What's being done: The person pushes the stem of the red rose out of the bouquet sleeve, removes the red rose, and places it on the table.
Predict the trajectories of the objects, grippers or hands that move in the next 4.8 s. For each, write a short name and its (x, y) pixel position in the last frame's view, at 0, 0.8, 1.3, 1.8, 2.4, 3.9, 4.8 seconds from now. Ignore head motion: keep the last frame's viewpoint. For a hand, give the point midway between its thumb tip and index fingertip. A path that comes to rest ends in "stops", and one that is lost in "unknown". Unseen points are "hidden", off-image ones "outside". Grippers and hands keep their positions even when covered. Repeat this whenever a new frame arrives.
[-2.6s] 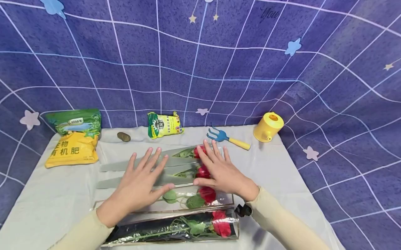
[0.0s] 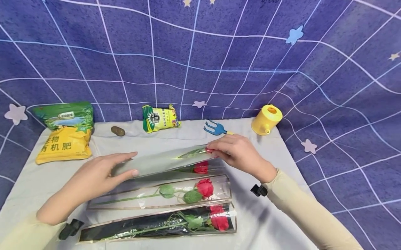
red rose: (194, 153) (195, 154) (196, 139) (206, 138) (204, 136) (219, 139) (212, 140)
translucent gray bouquet sleeve: (163, 162) (167, 169) (169, 156) (177, 155) (175, 162) (182, 157) (181, 160)
left hand: (133, 164) (150, 172) (149, 163) (157, 164) (157, 174) (164, 164) (162, 171)
right hand: (206, 151) (207, 148) (197, 163) (197, 140) (194, 143) (199, 144) (200, 141)

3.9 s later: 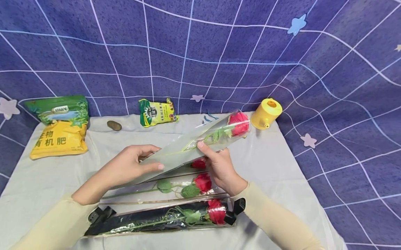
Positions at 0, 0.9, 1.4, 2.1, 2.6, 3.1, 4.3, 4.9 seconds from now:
translucent gray bouquet sleeve: (179, 153) (178, 156) (176, 158) (177, 156) (179, 158) (177, 159) (175, 162) (170, 160)
left hand: (160, 160) (159, 167) (167, 164) (162, 167) (165, 164) (164, 165) (169, 160) (159, 162)
right hand: (197, 139) (197, 136) (184, 144) (194, 141) (204, 135) (197, 139) (194, 141) (212, 133)

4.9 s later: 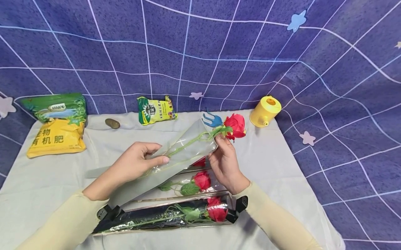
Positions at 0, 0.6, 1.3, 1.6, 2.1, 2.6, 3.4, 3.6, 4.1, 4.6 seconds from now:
red rose: (214, 133) (222, 131) (264, 140) (264, 157) (265, 160) (262, 160) (258, 141) stops
translucent gray bouquet sleeve: (169, 158) (169, 164) (166, 171) (164, 170) (164, 174) (164, 176) (165, 140) (156, 131) (163, 132) (159, 136)
left hand: (158, 161) (165, 168) (163, 182) (164, 183) (164, 185) (167, 188) (120, 163) (105, 149) (111, 139) (111, 146)
right hand: (211, 131) (223, 130) (263, 140) (263, 155) (263, 159) (253, 155) (204, 146) (206, 130) (201, 124) (198, 127)

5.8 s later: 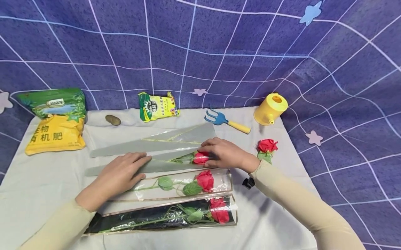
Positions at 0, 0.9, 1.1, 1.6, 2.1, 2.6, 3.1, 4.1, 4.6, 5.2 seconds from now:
red rose: (187, 159) (195, 149) (195, 151) (201, 127) (213, 127) (213, 128) (214, 123) (228, 120) (218, 121) (221, 121)
translucent gray bouquet sleeve: (162, 164) (163, 157) (165, 161) (171, 144) (177, 152) (179, 153) (182, 151) (186, 144) (181, 148) (182, 149)
left hand: (144, 166) (141, 158) (143, 165) (149, 153) (158, 162) (160, 169) (165, 163) (155, 160) (159, 160) (163, 163)
right hand: (198, 157) (209, 144) (211, 144) (200, 153) (203, 128) (202, 131) (186, 143) (207, 127) (199, 134) (194, 133)

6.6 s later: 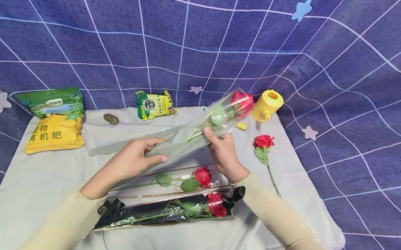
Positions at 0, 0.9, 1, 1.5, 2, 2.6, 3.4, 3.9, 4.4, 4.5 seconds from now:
red rose: (217, 119) (217, 120) (219, 119) (219, 119) (224, 115) (227, 115) (214, 120) (211, 119) (218, 120) (223, 119)
left hand: (164, 150) (164, 150) (166, 150) (166, 151) (159, 153) (158, 150) (161, 152) (164, 152) (155, 153) (153, 153)
right hand: (200, 127) (197, 129) (194, 131) (191, 134) (200, 127) (201, 127) (201, 128) (187, 136) (193, 133) (197, 130)

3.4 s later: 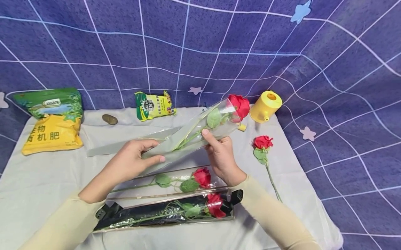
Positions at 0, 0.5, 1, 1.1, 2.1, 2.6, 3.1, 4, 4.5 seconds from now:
red rose: (214, 121) (211, 120) (218, 120) (223, 120) (215, 123) (215, 127) (225, 129) (246, 132) (278, 148)
translucent gray bouquet sleeve: (177, 144) (175, 144) (175, 142) (174, 143) (170, 148) (169, 152) (166, 153) (163, 155) (162, 153)
left hand: (161, 153) (164, 152) (155, 154) (153, 154) (158, 154) (159, 157) (153, 153) (150, 150) (150, 147)
right hand: (201, 129) (187, 137) (193, 134) (197, 130) (220, 122) (220, 121) (232, 124) (256, 128) (280, 140)

